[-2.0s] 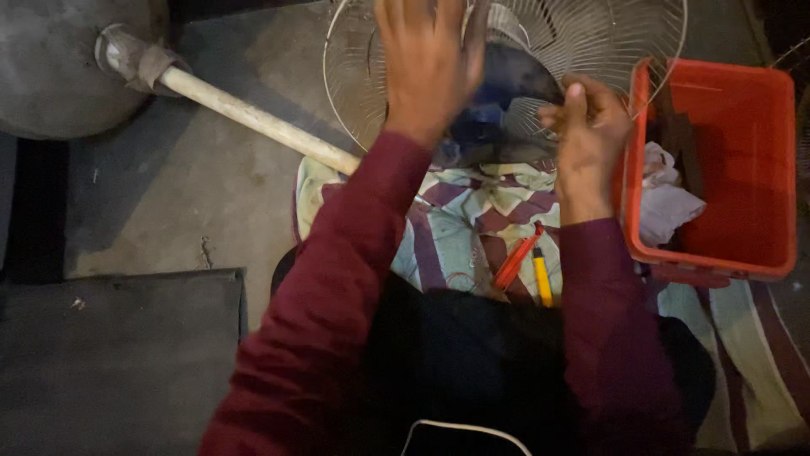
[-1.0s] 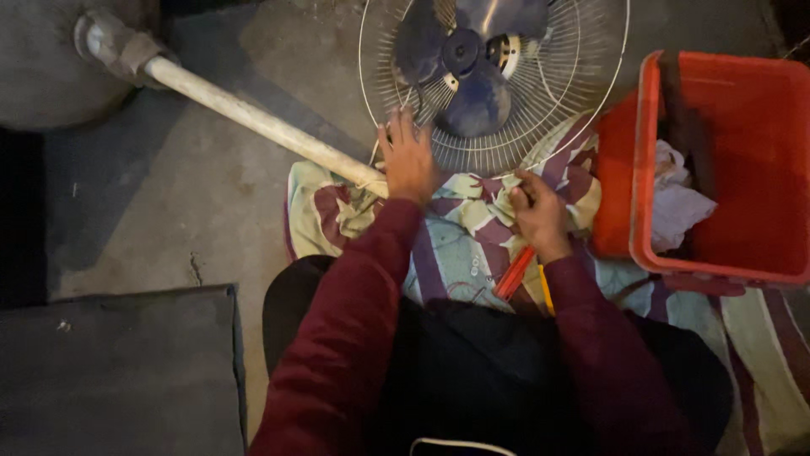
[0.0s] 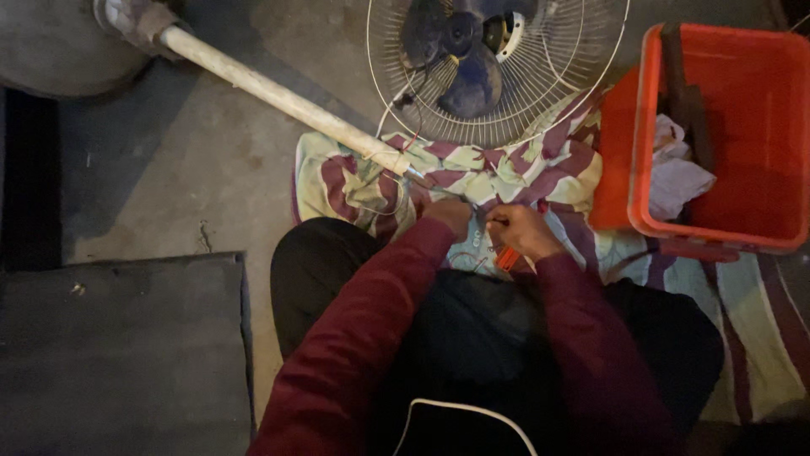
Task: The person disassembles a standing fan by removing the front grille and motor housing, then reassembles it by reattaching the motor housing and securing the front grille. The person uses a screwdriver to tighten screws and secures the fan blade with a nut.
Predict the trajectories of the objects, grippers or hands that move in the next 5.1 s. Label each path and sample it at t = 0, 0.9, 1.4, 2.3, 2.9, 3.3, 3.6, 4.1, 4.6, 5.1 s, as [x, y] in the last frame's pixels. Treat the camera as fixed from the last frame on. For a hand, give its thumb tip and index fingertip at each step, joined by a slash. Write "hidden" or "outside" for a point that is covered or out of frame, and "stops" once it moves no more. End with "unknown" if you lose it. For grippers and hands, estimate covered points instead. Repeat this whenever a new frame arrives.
left hand: [464, 226]/[466, 216] [464, 231]/[473, 225] [475, 233]/[478, 232] [488, 210]/[486, 204] [495, 203]/[500, 195] [490, 202]/[493, 200] [479, 220]/[477, 215] [475, 202]/[470, 205] [483, 179]/[487, 190] [482, 137]/[486, 144]
right hand: [488, 225]/[487, 219] [495, 236]/[490, 224] [494, 258]/[494, 250] [503, 221]/[494, 217] [510, 199]/[503, 195] [504, 201]/[499, 198] [490, 224]/[492, 215] [489, 206]/[487, 193] [511, 189]/[503, 181] [565, 132]/[580, 133]

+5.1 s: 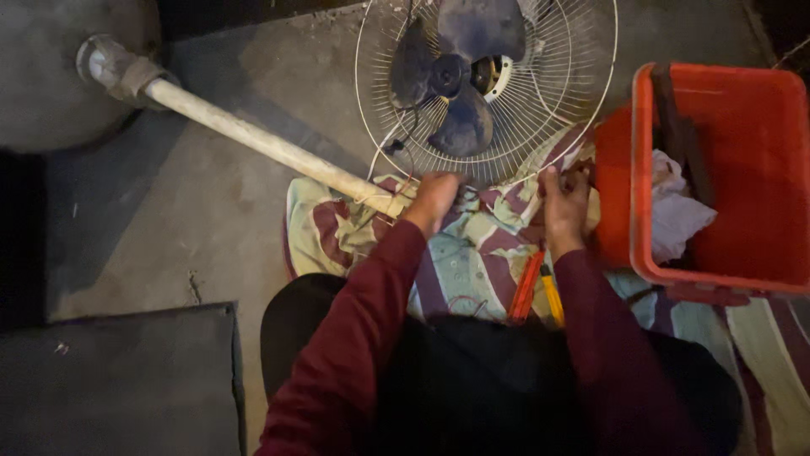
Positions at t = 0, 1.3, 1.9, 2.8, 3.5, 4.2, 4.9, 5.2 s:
fan head with blue blades and white wire grille: [473, 73] [475, 78] [475, 70] [473, 87] [492, 85] [512, 102] [539, 111] [538, 118]
left hand: [466, 176]/[470, 183] [485, 164]/[454, 102] [478, 137]/[453, 87] [456, 101]/[454, 71] [483, 91]/[489, 49] [495, 139]/[530, 83] [551, 134]/[586, 103] [546, 161]/[578, 129]
right hand: [552, 169]/[569, 168] [560, 146]/[550, 146] [526, 107]/[516, 101] [509, 152]/[507, 140] [490, 174]/[483, 173] [513, 189]/[501, 186] [523, 180]/[512, 185] [525, 183]/[514, 186]

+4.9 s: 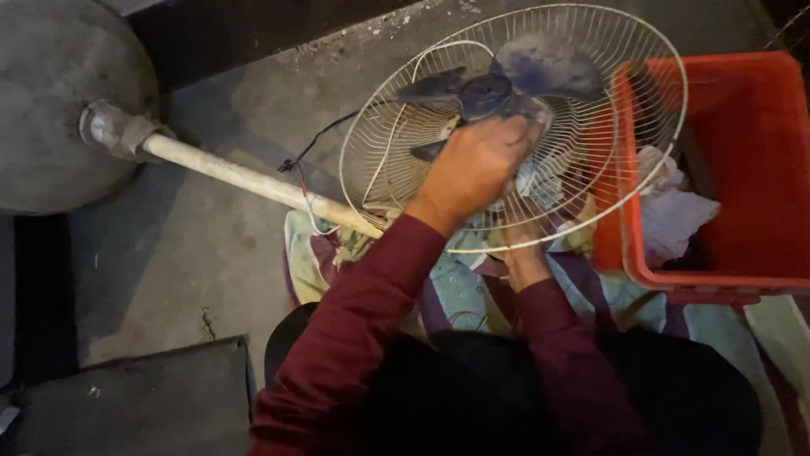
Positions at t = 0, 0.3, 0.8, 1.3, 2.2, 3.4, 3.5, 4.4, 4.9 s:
fan head with blue blades and white wire grille: [509, 124] [508, 131] [507, 137] [485, 138] [481, 138] [479, 134] [478, 131] [477, 141] [480, 149]
left hand: [518, 152]/[548, 118] [518, 178]/[546, 143] [495, 213]/[536, 173] [420, 206]/[449, 176] [363, 202]/[340, 203] [383, 219]/[348, 207] [383, 219]/[344, 206] [434, 207]/[396, 166] [399, 187]/[406, 171]
right hand: [511, 188]/[501, 193] [513, 190]/[503, 194] [512, 195]/[503, 196] [514, 198]/[506, 197] [513, 193]/[508, 190] [620, 213]/[628, 202] [630, 225]/[651, 211] [524, 191]/[571, 174] [538, 180]/[539, 188]

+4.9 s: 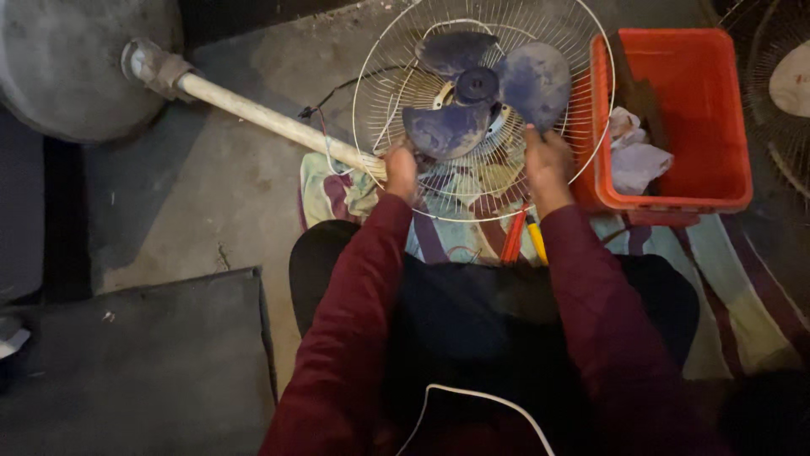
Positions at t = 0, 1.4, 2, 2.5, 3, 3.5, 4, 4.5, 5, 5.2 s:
fan head with blue blades and white wire grille: [480, 101] [472, 100] [466, 103] [469, 100] [463, 102] [462, 103] [462, 104] [462, 101] [463, 105] [465, 108]
left hand: [408, 136]/[414, 124] [462, 98]/[449, 105] [452, 100]/[448, 109] [449, 92]/[444, 105] [444, 89]/[437, 94] [442, 91]/[428, 88] [444, 91]/[428, 87] [446, 89]/[416, 73] [486, 160]/[475, 141] [482, 164]/[482, 148]
right hand: [528, 125]/[530, 137] [491, 176]/[501, 157] [562, 158]/[589, 139] [516, 202]/[553, 185] [527, 202]/[559, 179] [537, 192]/[566, 166] [534, 195]/[558, 172] stops

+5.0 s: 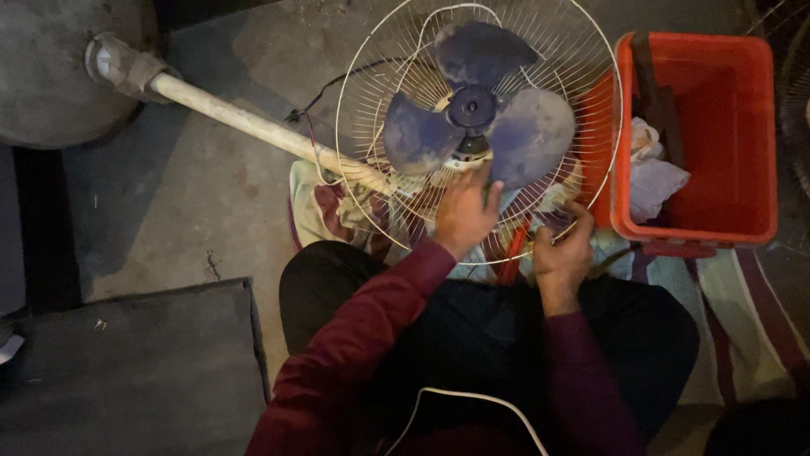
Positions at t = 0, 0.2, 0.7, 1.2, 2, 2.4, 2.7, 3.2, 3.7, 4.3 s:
left hand: [498, 184]/[486, 160] [493, 186]/[492, 167] [485, 185]/[471, 173] [489, 190]/[478, 172] [489, 191]/[480, 175] [483, 200]/[480, 171] [481, 201]/[479, 173] [480, 198]/[478, 170] [486, 195]/[480, 174] [477, 191]/[475, 161]
right hand: [547, 227]/[570, 202] [547, 226]/[572, 202] [549, 225]/[572, 203] [521, 215]/[516, 193] [501, 175]/[501, 157] [497, 174]/[496, 153] [493, 172]/[494, 158] [493, 170]/[494, 150] [497, 179]/[499, 162] [490, 203]/[484, 182]

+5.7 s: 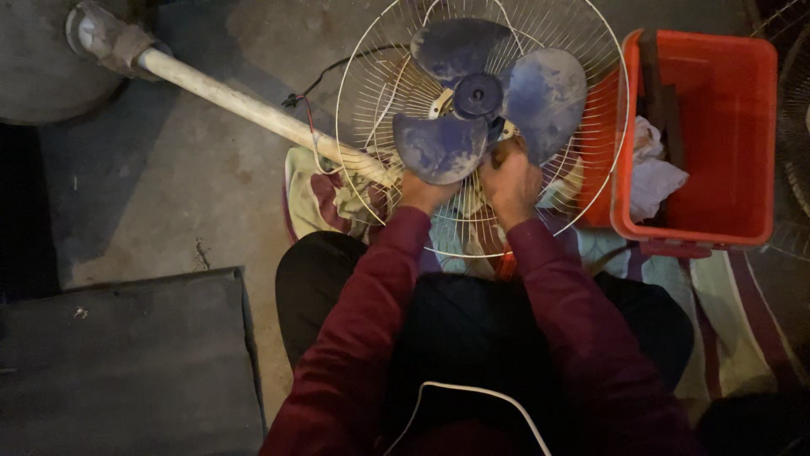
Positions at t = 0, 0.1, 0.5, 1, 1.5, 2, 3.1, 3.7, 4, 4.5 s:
left hand: [469, 169]/[460, 154] [467, 167]/[457, 148] [467, 165]/[456, 142] [450, 156]/[440, 136] [456, 165]/[446, 146] [450, 159]/[438, 141] [458, 158]/[437, 136] [458, 163]/[440, 143] stops
right hand: [483, 156]/[491, 154] [485, 153]/[489, 150] [489, 145]/[494, 143] [504, 217]/[509, 211] [480, 219]/[489, 217] [434, 226]/[443, 222] [481, 162]/[483, 152] [480, 153]/[485, 149] [478, 155]/[482, 154] [463, 162]/[481, 156]

